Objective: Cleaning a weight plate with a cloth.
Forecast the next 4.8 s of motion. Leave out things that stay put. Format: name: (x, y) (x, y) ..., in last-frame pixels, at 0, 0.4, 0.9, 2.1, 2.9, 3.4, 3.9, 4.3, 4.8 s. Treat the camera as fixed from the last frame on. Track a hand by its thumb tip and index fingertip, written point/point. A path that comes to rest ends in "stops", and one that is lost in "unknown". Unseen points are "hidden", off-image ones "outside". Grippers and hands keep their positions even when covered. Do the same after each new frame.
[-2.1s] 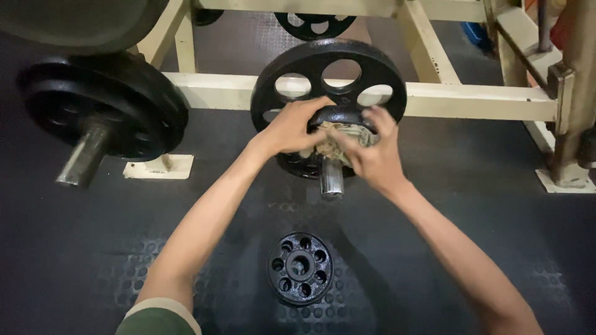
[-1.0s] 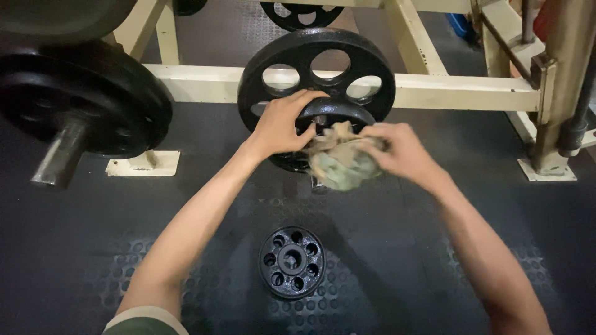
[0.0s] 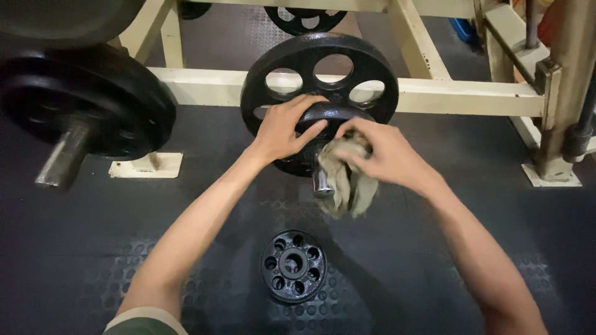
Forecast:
grey-green cloth rag: (348, 177) (337, 234) (342, 238) (319, 192) (336, 174) (345, 165) (345, 160) (339, 164) (337, 160)
left hand: (325, 124)/(328, 102) (324, 122)/(326, 101) (325, 117)/(323, 95) (341, 142)/(335, 100) (327, 138)/(332, 101) (339, 153)/(338, 100) (340, 133)/(338, 100) (330, 140)/(333, 99) (314, 142)/(332, 102)
right hand: (338, 156)/(338, 137) (354, 192)/(347, 191) (361, 273)/(349, 268) (338, 134)/(347, 124) (332, 144)/(337, 97) (342, 120)/(338, 98) (350, 123)/(340, 94) (357, 121)/(341, 104) (337, 132)/(337, 98)

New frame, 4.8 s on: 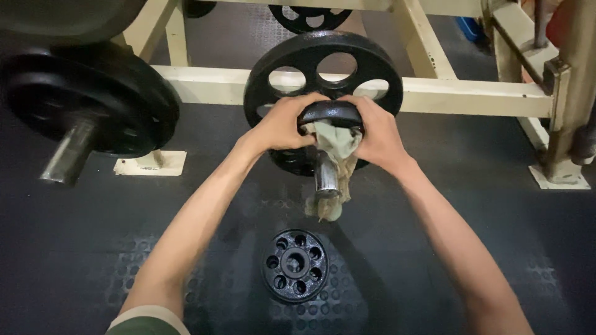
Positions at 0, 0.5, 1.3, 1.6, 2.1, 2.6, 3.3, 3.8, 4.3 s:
left hand: (315, 140)/(332, 100) (304, 134)/(333, 95) (306, 126)/(322, 104) (310, 132)/(324, 102) (325, 134)/(326, 108) (320, 128)/(314, 112) (316, 127)/(314, 110) (317, 134)/(331, 99) (318, 129)/(330, 99)
right hand: (337, 130)/(337, 96) (339, 128)/(336, 96) (334, 140)/(337, 95) (343, 143)/(334, 97) (346, 128)/(345, 100) (345, 136)/(338, 98) (345, 133)/(339, 99) (339, 137)/(339, 99) (336, 140)/(337, 99)

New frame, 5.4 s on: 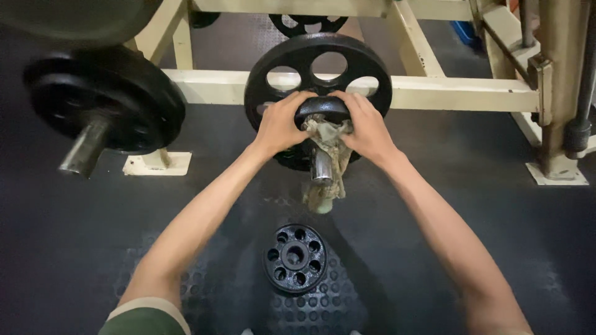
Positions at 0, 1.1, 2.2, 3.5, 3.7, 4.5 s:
grey-green cloth rag: (329, 154) (324, 151) (331, 148) (322, 147) (315, 146) (316, 151)
left hand: (309, 129)/(320, 96) (288, 135)/(283, 117) (309, 126)/(313, 94) (298, 120)/(300, 96) (280, 126)/(282, 102) (304, 128)/(303, 90)
right hand: (342, 132)/(330, 91) (329, 140)/(332, 96) (346, 122)/(347, 120) (322, 115)/(336, 95) (316, 123)/(324, 85) (338, 131)/(330, 88)

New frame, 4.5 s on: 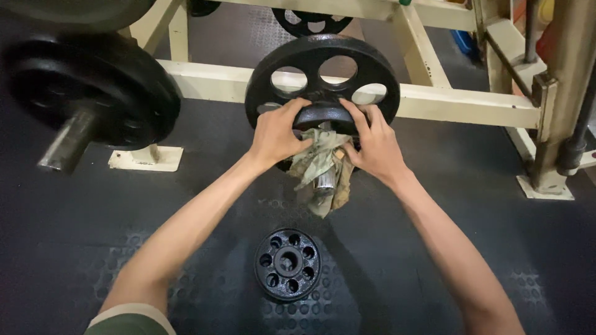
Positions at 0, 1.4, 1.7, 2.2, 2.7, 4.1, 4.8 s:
grey-green cloth rag: (322, 163) (330, 158) (330, 156) (337, 159) (335, 159) (348, 196) (376, 203)
left hand: (311, 139)/(313, 99) (311, 138)/(306, 109) (311, 138)/(307, 108) (322, 141)/(329, 102) (318, 135)/(332, 100) (347, 177)/(368, 153) (374, 190)/(378, 169)
right hand: (346, 143)/(343, 100) (350, 133)/(351, 111) (350, 137)/(347, 106) (355, 132)/(347, 101) (353, 136)/(347, 105) (357, 166)/(356, 160) (373, 223)/(377, 212)

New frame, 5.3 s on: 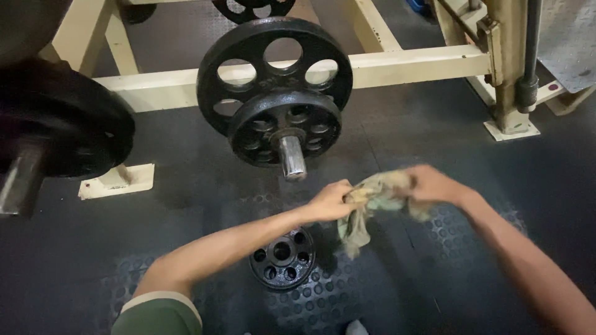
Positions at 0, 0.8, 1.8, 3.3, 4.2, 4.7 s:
grey-green cloth rag: (374, 200) (348, 213) (342, 186) (290, 133) (297, 130) (283, 133)
left hand: (364, 205)/(355, 203) (340, 205)/(330, 190) (332, 184)/(320, 171) (263, 92)/(273, 111) (299, 141)/(299, 80) (285, 141)/(266, 92)
right hand: (398, 198)/(399, 189) (341, 208)/(351, 212) (369, 191)/(365, 184) (286, 124)/(278, 87) (293, 143)/(289, 90) (292, 139)/(299, 87)

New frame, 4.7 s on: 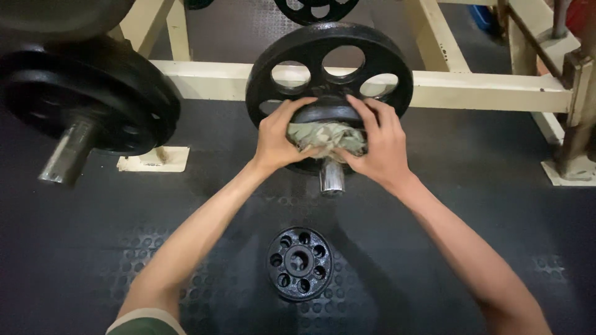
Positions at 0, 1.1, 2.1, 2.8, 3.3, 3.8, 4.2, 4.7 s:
grey-green cloth rag: (326, 139) (341, 131) (313, 133) (323, 132) (324, 146) (343, 159) (332, 157) (330, 141)
left hand: (326, 147)/(315, 96) (311, 139)/(328, 95) (303, 134)/(296, 107) (314, 146)/(330, 94) (321, 142)/(330, 99) (324, 145)/(332, 137) (322, 146)/(311, 145) (320, 140)/(308, 137)
right hand: (333, 145)/(351, 95) (364, 128)/(357, 90) (347, 134)/(352, 94) (307, 147)/(339, 97) (337, 145)/(325, 128) (370, 142)/(333, 153) (334, 161)/(334, 142) (340, 144)/(335, 94)

